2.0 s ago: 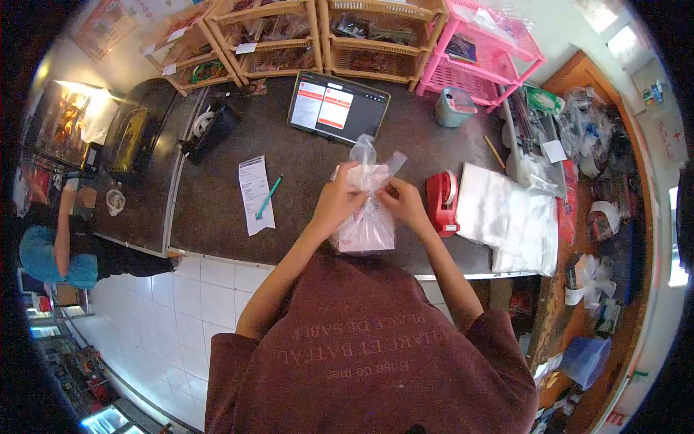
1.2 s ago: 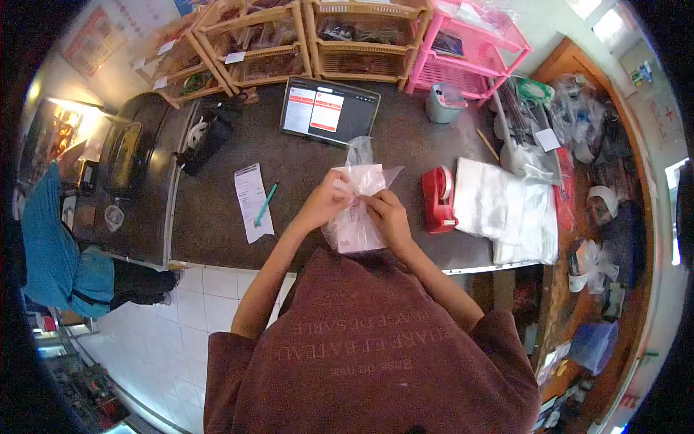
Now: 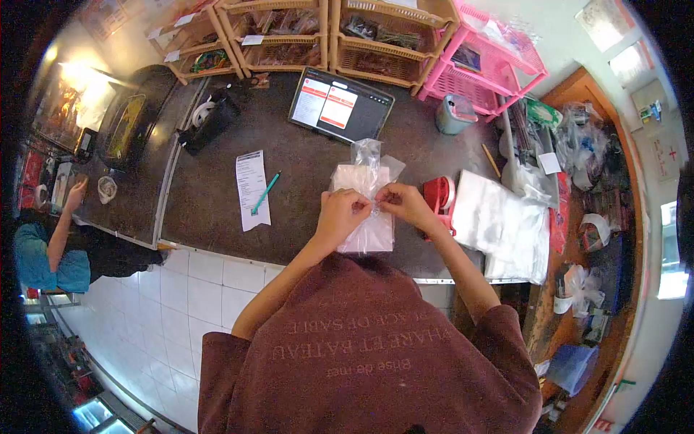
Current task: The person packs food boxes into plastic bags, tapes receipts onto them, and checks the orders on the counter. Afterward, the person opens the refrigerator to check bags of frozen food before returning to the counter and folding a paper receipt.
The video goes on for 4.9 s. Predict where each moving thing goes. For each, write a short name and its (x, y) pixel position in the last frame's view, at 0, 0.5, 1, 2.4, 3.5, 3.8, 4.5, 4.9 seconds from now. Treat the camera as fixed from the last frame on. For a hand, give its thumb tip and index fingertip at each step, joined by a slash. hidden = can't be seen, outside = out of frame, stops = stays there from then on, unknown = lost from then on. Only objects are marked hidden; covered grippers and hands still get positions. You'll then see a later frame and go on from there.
white paper receipt: (253, 191) (253, 191) (253, 191) (434, 276) (357, 232) stops
left hand: (369, 209)/(365, 208) (375, 208)/(371, 205) (314, 177)/(302, 166) (444, 287)/(442, 281) (438, 237)/(445, 254) (444, 241)/(439, 242) (448, 241)/(439, 242) (428, 266)/(424, 263)
right hand: (381, 205)/(379, 199) (381, 205)/(384, 204) (396, 218)/(395, 219) (457, 252)/(456, 255) (459, 227)/(455, 238) (441, 297)/(440, 302) (435, 294)/(434, 303) (409, 314)/(406, 322)

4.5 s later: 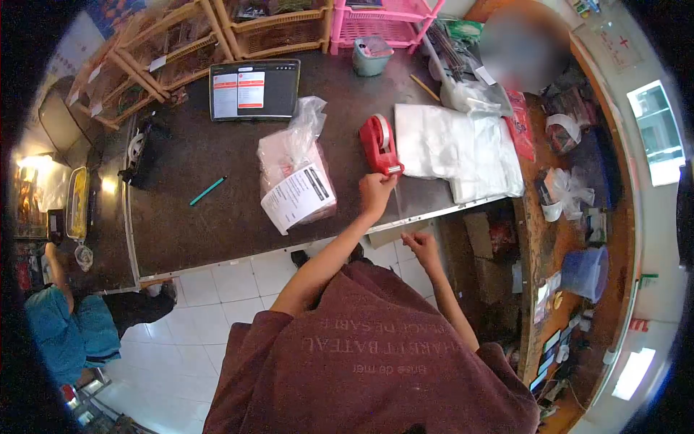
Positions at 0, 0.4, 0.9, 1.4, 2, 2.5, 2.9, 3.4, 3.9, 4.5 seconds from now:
pink food box in a clear plastic bag: (293, 168) (293, 168) (299, 172) (461, 236) (544, 152) stops
white paper receipt: (297, 197) (297, 197) (299, 196) (462, 239) (539, 154) (548, 144) stops
clear plastic bag: hidden hidden hidden hidden hidden (439, 145) (429, 139) (432, 138) (441, 132) (364, 132)
left hand: (396, 176)/(389, 181) (370, 204)/(365, 203) (286, 153)/(273, 141) (501, 234)/(516, 223) (436, 161)/(437, 159) (427, 170)/(429, 166) (380, 197)/(382, 191) (294, 212)/(298, 208) (297, 206)/(302, 202) (272, 179)/(318, 139)
right hand: (403, 235)/(406, 245) (377, 263)/(379, 272) (339, 219)/(348, 230) (489, 207)/(487, 202) (562, 149)/(565, 148) (434, 161)/(430, 153) (435, 154)/(436, 154) (430, 161)/(430, 157) (471, 101)/(475, 111) (481, 71)/(466, 69)

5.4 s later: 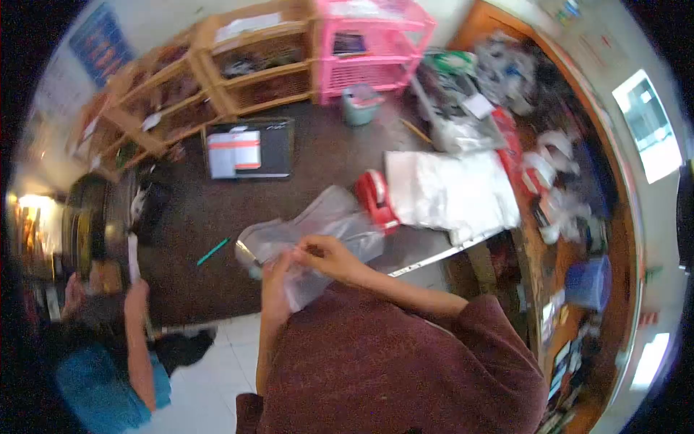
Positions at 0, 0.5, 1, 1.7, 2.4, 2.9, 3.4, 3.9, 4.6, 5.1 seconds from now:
clear plastic bag: (314, 241) (317, 237) (317, 179) (330, 213) (237, 277) (218, 285) (211, 279) (211, 277) (213, 263) (186, 286)
left hand: (289, 255)/(292, 250) (226, 225)/(208, 209) (292, 204)/(292, 197) (341, 306)/(341, 302) (196, 304)/(184, 284) (188, 314)/(172, 294) (187, 306)/(170, 284) (191, 301)/(177, 279) (181, 292)/(166, 273) (170, 307)/(150, 283)
right hand: (300, 256)/(300, 253) (404, 252)/(432, 237) (476, 176)/(479, 167) (310, 157)/(304, 157) (265, 272)/(271, 255) (250, 291)/(254, 277) (244, 290)/(251, 281) (266, 182)/(247, 164) (258, 282)/(265, 275) (205, 269)/(226, 270)

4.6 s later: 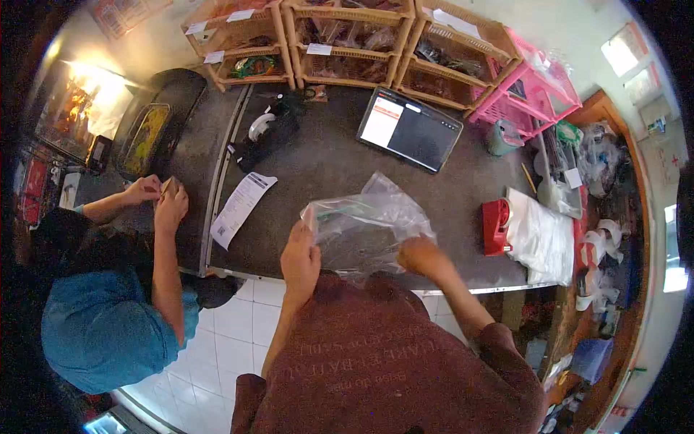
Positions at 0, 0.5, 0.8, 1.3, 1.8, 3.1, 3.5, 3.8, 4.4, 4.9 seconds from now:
clear plastic bag: (367, 226) (362, 244) (351, 246) (351, 250) (350, 251) (369, 258) (385, 255) (371, 242) (418, 227) (462, 244)
small brown food box: (170, 188) (170, 188) (170, 188) (170, 188) hidden (277, 222) (298, 227) (376, 246) (388, 233) (386, 224)
left hand: (316, 244)/(309, 217) (300, 257)/(289, 222) (311, 260)/(294, 234) (315, 266)/(299, 243) (315, 266)/(299, 244) (336, 281)/(323, 249) (327, 272)/(322, 250) (328, 276)/(330, 253) (374, 220)/(371, 190) (431, 209)/(426, 187)
right hand: (398, 260)/(404, 256) (416, 235)/(435, 244) (397, 238)/(411, 243) (389, 245)/(402, 249) (387, 249)/(398, 252) (291, 227)/(242, 229) (308, 260)/(264, 210) (378, 269)/(382, 220) (396, 248)/(398, 223) (409, 241)/(413, 230)

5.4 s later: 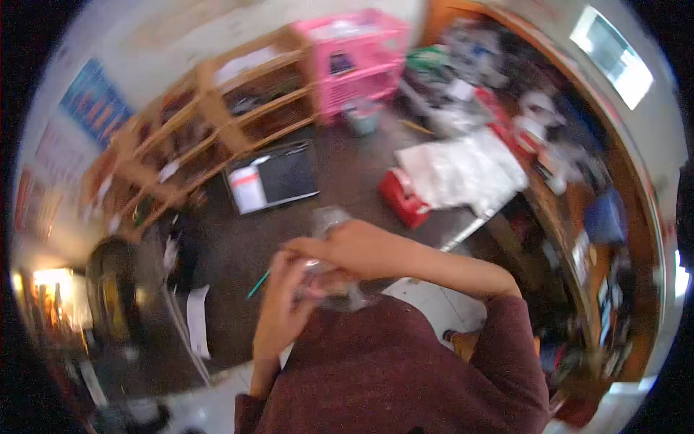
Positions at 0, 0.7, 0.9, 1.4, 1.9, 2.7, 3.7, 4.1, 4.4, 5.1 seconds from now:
clear plastic bag: (334, 271) (362, 245) (331, 253) (336, 296) (326, 221) (355, 237) (321, 223) (314, 223) (315, 224) (322, 223)
small brown food box: (336, 286) (320, 279) (317, 278) (326, 261) (333, 247) (328, 238) (335, 249) stops
left hand: (310, 286)/(299, 259) (326, 269)/(320, 240) (309, 274)/(282, 248) (334, 257)/(326, 243) (339, 245)/(332, 235) (332, 245)/(337, 235) (323, 244)/(323, 244) (322, 253)/(320, 247) (332, 253)/(331, 248) (333, 242)/(331, 243)
right hand: (322, 278)/(315, 251) (346, 264)/(343, 236) (309, 290)/(309, 260) (331, 272)/(313, 254) (348, 135)/(350, 133) (331, 212)/(332, 211) (339, 247)/(331, 238) (339, 245)/(329, 237) (337, 241)/(330, 234) (341, 235)/(334, 232)

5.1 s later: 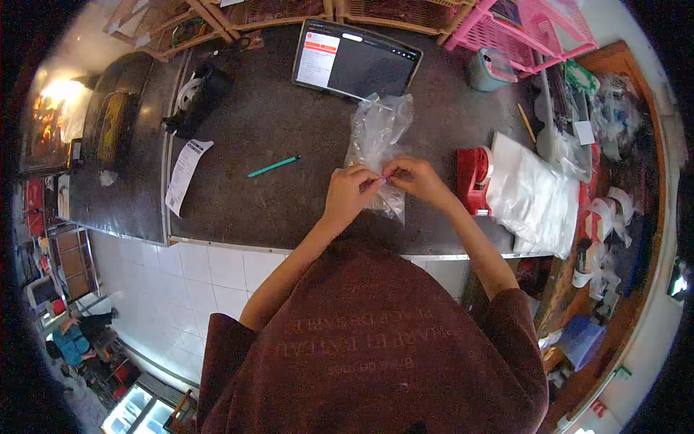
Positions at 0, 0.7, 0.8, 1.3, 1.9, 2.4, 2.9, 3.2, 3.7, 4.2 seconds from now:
white paper receipt: (184, 175) (184, 175) (184, 175) (188, 168) (428, 234) (468, 254) (439, 257) (441, 258) (415, 241) (353, 207)
left hand: (380, 184)/(376, 181) (382, 185)/(381, 175) (380, 188)/(379, 176) (191, 158)/(163, 146) (432, 247)/(426, 231) (469, 259)/(468, 249) (441, 278)/(432, 272) (428, 277)/(420, 272) (389, 265)/(380, 256) (315, 226)/(305, 224)
right hand: (392, 181)/(387, 173) (394, 185)/(396, 181) (394, 192)/(397, 188) (463, 203)/(458, 200) (483, 186)/(485, 193) (476, 279)/(475, 280) (476, 225)/(476, 224) (486, 225)/(477, 225) (468, 206)/(461, 203) (429, 181)/(434, 170)

